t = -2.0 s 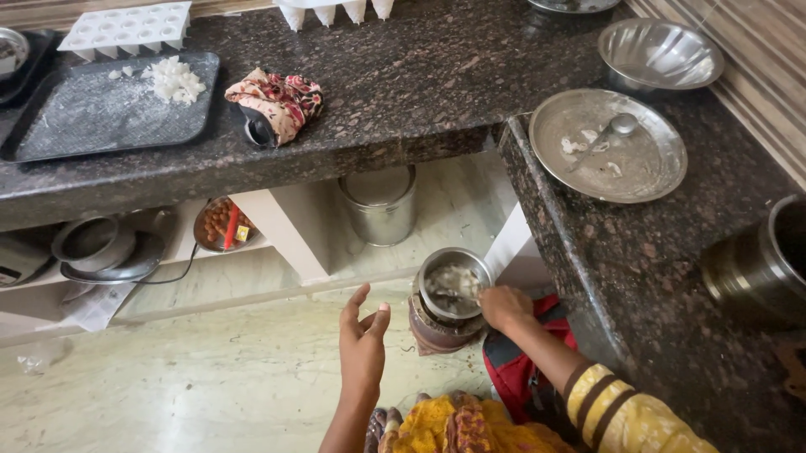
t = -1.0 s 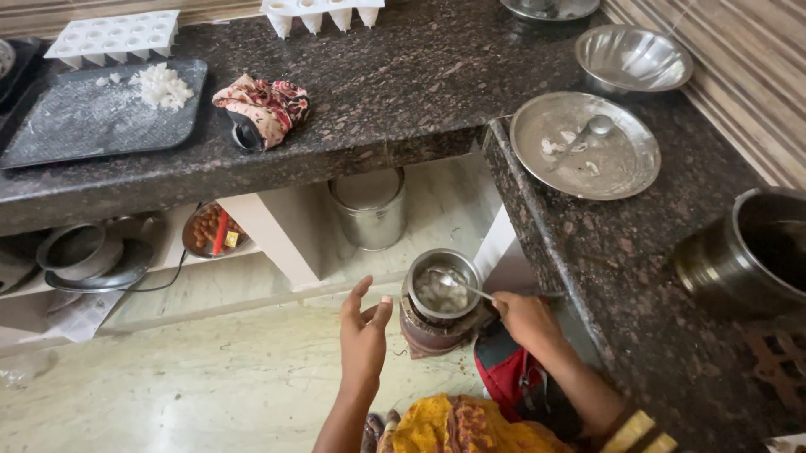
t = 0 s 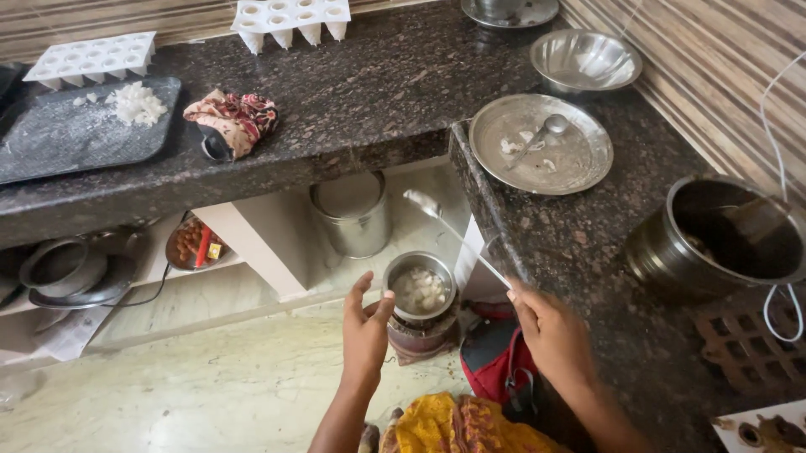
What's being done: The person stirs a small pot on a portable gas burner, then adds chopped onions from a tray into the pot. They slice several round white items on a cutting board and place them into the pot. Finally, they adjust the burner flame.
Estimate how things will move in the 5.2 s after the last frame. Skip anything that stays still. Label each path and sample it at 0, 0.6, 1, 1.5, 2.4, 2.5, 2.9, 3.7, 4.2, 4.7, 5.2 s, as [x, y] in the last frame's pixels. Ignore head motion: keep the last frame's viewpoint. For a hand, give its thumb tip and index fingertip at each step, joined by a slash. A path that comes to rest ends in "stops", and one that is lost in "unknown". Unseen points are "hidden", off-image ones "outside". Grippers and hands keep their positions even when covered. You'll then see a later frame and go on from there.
long steel ladle: [469, 247] [460, 277] [463, 273] [454, 279] [462, 281] [464, 261] [549, 208] [571, 220] stops
left hand: [390, 295]/[370, 275] [390, 284]/[363, 266] [383, 281]/[355, 262] [382, 279]/[353, 260] [383, 274]/[356, 256] [385, 273]/[358, 256] [389, 271]/[362, 252] [367, 269]/[343, 252] [327, 276]/[309, 257] [210, 306]/[199, 290] [127, 337]/[112, 329]
right hand: [515, 300]/[511, 276] [503, 316]/[497, 298] [503, 311]/[498, 294] [501, 322]/[495, 305] [500, 318]/[493, 310] [519, 304]/[507, 289] [582, 253]/[569, 246] [629, 266]/[588, 260] [599, 296]/[589, 300] [439, 269]/[429, 279] [333, 241]/[328, 250]

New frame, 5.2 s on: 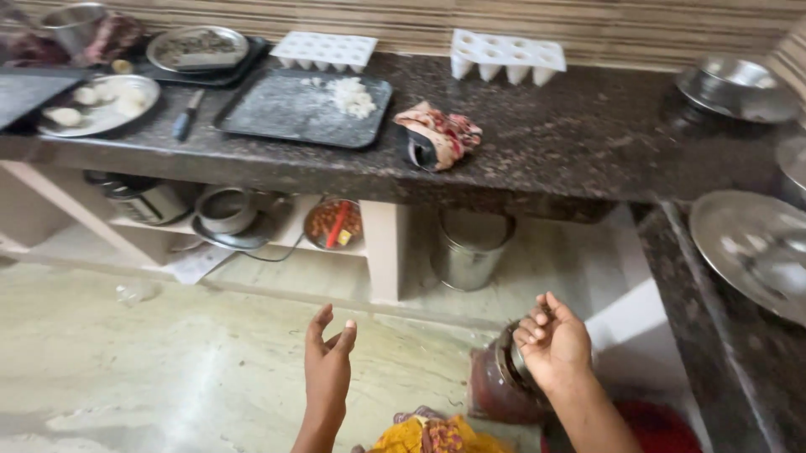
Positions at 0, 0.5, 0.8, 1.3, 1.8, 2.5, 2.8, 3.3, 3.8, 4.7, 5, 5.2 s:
black textured tray: [306, 108] [306, 108] [306, 108] [306, 108] [320, 117] [328, 112] [315, 119] [288, 137] [383, 268] [426, 388] [436, 415] [457, 420]
pile of chopped white pieces: [351, 97] [351, 97] [351, 97] [351, 97] [351, 97] [362, 99] [352, 102] [340, 109] [447, 202] [501, 345] [511, 372] [527, 373]
left hand: [351, 324]/[328, 308] [352, 293]/[329, 281] [332, 277]/[312, 269] [238, 214]/[228, 208] [208, 216]/[206, 212] [197, 227]/[195, 222] [209, 221]/[207, 217] [225, 204]/[233, 201] [231, 236]/[276, 238] [331, 368]/[347, 372] [343, 393]/[356, 388] [367, 396]/[379, 385]
right hand: [550, 295]/[545, 303] [490, 223]/[486, 232] [447, 201]/[445, 211] [351, 143]/[354, 139] [382, 154]/[400, 145] [386, 137]/[388, 142] [370, 152]/[372, 156] [378, 184]/[386, 191] [525, 317]/[520, 323] outside/[595, 451] [506, 427]/[551, 408] [503, 407]/[553, 393]

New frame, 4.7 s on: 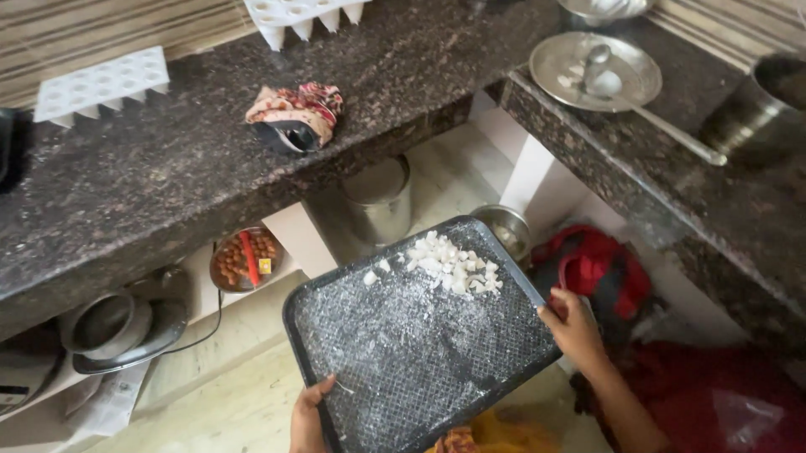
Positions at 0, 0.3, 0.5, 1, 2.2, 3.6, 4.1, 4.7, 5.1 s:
black textured tray: [418, 337] [435, 352] [453, 343] [478, 328] [457, 338] [459, 325] stops
pile of chopped white pieces: [453, 264] [469, 280] [480, 273] [492, 248] [489, 243] [490, 253] [497, 236] [506, 228] [506, 228]
left hand: [333, 380]/[348, 374] [355, 392]/[362, 382] [376, 379]/[379, 364] [414, 355]/[411, 342] [406, 367]/[393, 358] [412, 352]/[402, 343] [400, 363]/[387, 353] [402, 358]/[393, 350] [402, 359]/[396, 352]
right hand: [540, 309]/[550, 293] [490, 320]/[509, 285] [477, 309]/[503, 275] [484, 261]/[494, 241] [496, 233]/[492, 223] [489, 237]/[483, 232] [498, 267]/[487, 265] [490, 249]/[482, 233] [476, 289]/[458, 271]

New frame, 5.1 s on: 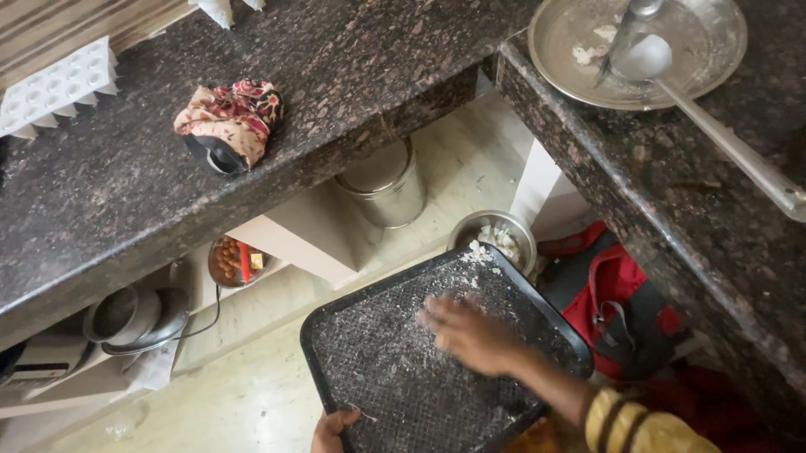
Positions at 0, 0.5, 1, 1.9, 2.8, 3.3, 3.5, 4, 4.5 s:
black textured tray: [436, 359] [436, 356] [434, 358] hidden [419, 365] [422, 356] [428, 359] [428, 360] [420, 357]
right hand: [438, 338]/[421, 311] [459, 330]/[443, 303] [454, 294]/[449, 268] [466, 272]/[471, 255] [463, 280]/[465, 262] [478, 309]/[485, 293] [462, 282]/[474, 270] [464, 275]/[461, 260] [467, 280]/[461, 262]

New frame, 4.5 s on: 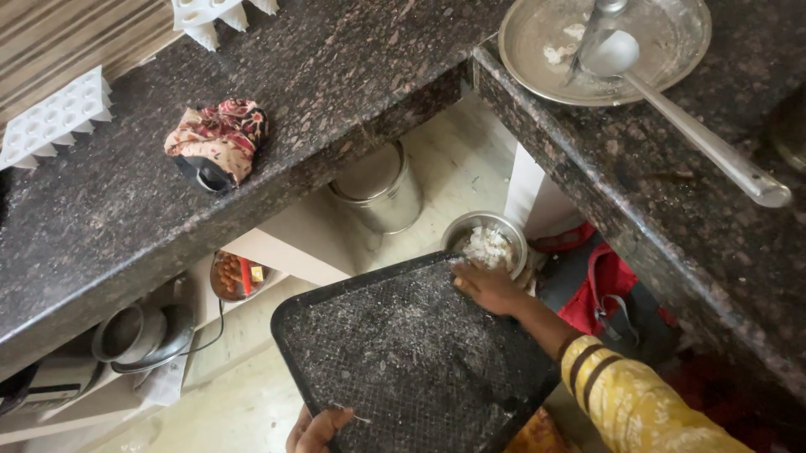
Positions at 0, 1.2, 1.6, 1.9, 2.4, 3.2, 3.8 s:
black textured tray: [413, 361] [424, 351] [425, 351] [432, 346] [445, 343] [451, 344] [408, 326]
left hand: [340, 410]/[339, 386] [352, 392]/[352, 368] [356, 387]/[357, 365] [365, 381]/[365, 358] [380, 361]/[383, 348] [380, 379]/[379, 355] [292, 426]/[304, 394]
right hand: [459, 283]/[453, 265] [460, 284]/[464, 274] [473, 292]/[466, 283] [475, 290]/[476, 277] [499, 289]/[502, 276] [501, 294]/[500, 280] [488, 250]/[496, 229]

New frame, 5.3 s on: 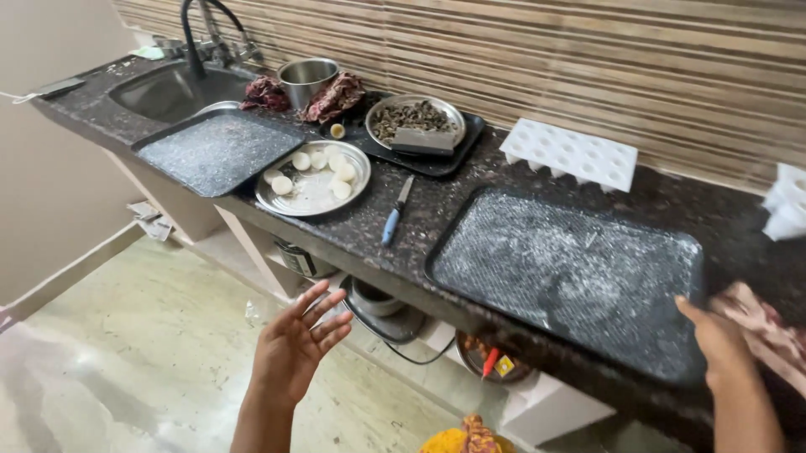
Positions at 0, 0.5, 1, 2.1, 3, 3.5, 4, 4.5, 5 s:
black textured tray: [569, 279] [528, 246] stops
blue-handled knife: [397, 210] [397, 210] [397, 210] [438, 215] [578, 293] [574, 271] [574, 254] [543, 232] [550, 237]
round white piece: hidden hidden hidden [319, 160] [520, 230] stops
left hand: [298, 301]/[325, 286] [333, 218]/[348, 218] [328, 178]/[335, 177] [333, 153]/[332, 158] [515, 243]/[532, 224] [516, 231]/[530, 222] [515, 234]/[530, 223] [504, 235]/[511, 232] [511, 234]/[517, 229]
right hand: [681, 303]/[692, 309] [569, 194]/[573, 184] [400, 210]/[398, 186] [427, 186]/[435, 178] [552, 262]/[552, 278] [549, 240]/[548, 254] [547, 233]/[551, 245] [520, 233]/[524, 228] [522, 235]/[530, 233]

